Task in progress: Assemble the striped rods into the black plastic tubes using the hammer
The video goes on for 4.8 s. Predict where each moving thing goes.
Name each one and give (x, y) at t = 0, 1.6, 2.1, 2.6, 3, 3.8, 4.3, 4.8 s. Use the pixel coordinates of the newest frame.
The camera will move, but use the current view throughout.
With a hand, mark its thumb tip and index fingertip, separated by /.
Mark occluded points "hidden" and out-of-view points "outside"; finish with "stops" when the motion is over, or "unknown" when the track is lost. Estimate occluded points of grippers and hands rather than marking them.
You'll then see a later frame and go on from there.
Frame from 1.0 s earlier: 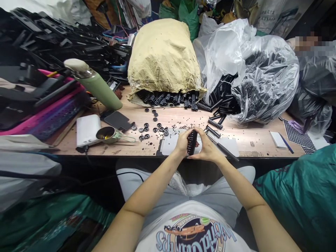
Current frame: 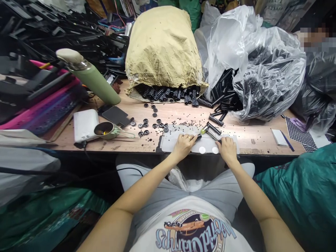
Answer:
heap of striped rods: (169, 94) (169, 94) (172, 100) (174, 104) (175, 108) stops
right hand: (216, 142)/(220, 140) (192, 109)/(192, 105) unknown

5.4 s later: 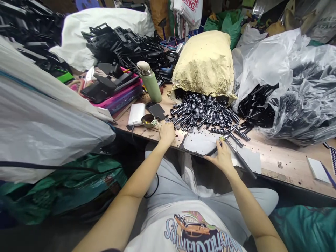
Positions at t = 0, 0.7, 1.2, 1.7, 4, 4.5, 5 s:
black plastic tube: (213, 151) (214, 150) (200, 133) (142, 175) (305, 220) (299, 219) (245, 169)
striped rod: hidden (204, 135) (183, 134) hidden (286, 221) (281, 215) (231, 168)
left hand: (171, 126)/(173, 126) (207, 136)/(208, 132) (188, 133)/(190, 131) (84, 167)/(104, 152) (318, 240)/(286, 204) (312, 239)/(284, 204) (249, 178)/(236, 164)
right hand: (205, 155)/(216, 140) (207, 152)/(220, 138) (191, 135)/(193, 122) (151, 177)/(148, 159) unknown

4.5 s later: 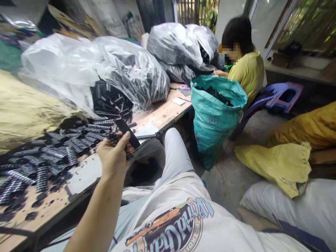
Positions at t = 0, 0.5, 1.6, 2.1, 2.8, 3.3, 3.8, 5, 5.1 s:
green and blue woven sack: hidden (274, 132) (230, 151) (230, 151) (230, 151) (230, 151) hidden hidden hidden
black plastic tube: (128, 133) (91, 147) (78, 155) (69, 167) (103, 146) (116, 141) (103, 149) (111, 152) (112, 153)
striped rod: (117, 141) (79, 158) (65, 165) (55, 177) (94, 152) (105, 146) (92, 154) hidden hidden
left hand: (133, 133)/(121, 135) (96, 148)/(87, 152) (80, 152)/(77, 158) (71, 163)/(69, 171) (104, 144)/(101, 150) (103, 135)/(108, 137) (101, 144)/(102, 149) (113, 151)/(108, 146) (115, 153)/(110, 147)

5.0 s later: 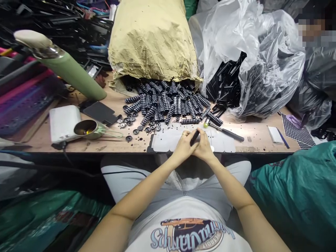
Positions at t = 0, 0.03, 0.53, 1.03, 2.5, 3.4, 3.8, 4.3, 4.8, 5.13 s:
hammer with yellow-green head: (223, 130) (223, 130) (220, 137) (215, 139) hidden (228, 147) (228, 147) (228, 147) (222, 137) (216, 141)
black plastic tube: (195, 137) (194, 138) (194, 136) (185, 140) hidden hidden hidden hidden hidden hidden
black plastic tube: hidden hidden hidden hidden (202, 127) (203, 133) (193, 142) (197, 136) stops
striped rod: hidden hidden hidden hidden hidden (191, 133) (190, 142) hidden hidden hidden
left hand: (196, 138)/(196, 129) (195, 140)/(196, 130) (189, 138)/(195, 135) (201, 147)/(199, 134) unknown
right hand: (188, 148)/(196, 127) (190, 148)/(197, 128) (222, 138)/(222, 139) (214, 150)/(210, 153) (205, 123)/(202, 127) (198, 139)/(204, 124) (189, 155)/(195, 126) (191, 148)/(196, 126) (223, 138)/(225, 139) (216, 141)/(215, 145)

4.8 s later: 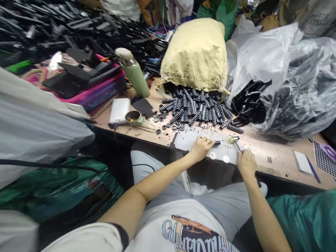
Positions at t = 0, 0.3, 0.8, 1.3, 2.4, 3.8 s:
hammer with yellow-green head: (240, 150) (234, 152) (224, 151) (225, 149) hidden (231, 143)
black plastic tube: (215, 143) (215, 142) (210, 144) (208, 144) hidden hidden
left hand: (209, 145)/(215, 142) (209, 145)/(216, 142) (229, 160)/(219, 140) (224, 159)/(218, 142) (220, 170)/(221, 173) (199, 121)/(200, 115)
right hand: (241, 152)/(242, 154) (233, 152)/(231, 157) (226, 150)/(227, 158) (219, 150)/(219, 156) unknown

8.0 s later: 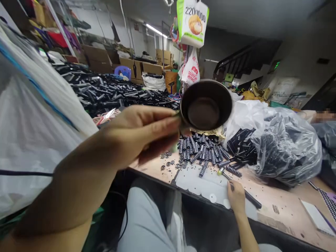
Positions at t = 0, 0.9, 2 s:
black plastic tube: (232, 186) (231, 187) (229, 160)
right hand: (229, 182)/(229, 182) (228, 183)/(228, 184) (228, 162)/(227, 162)

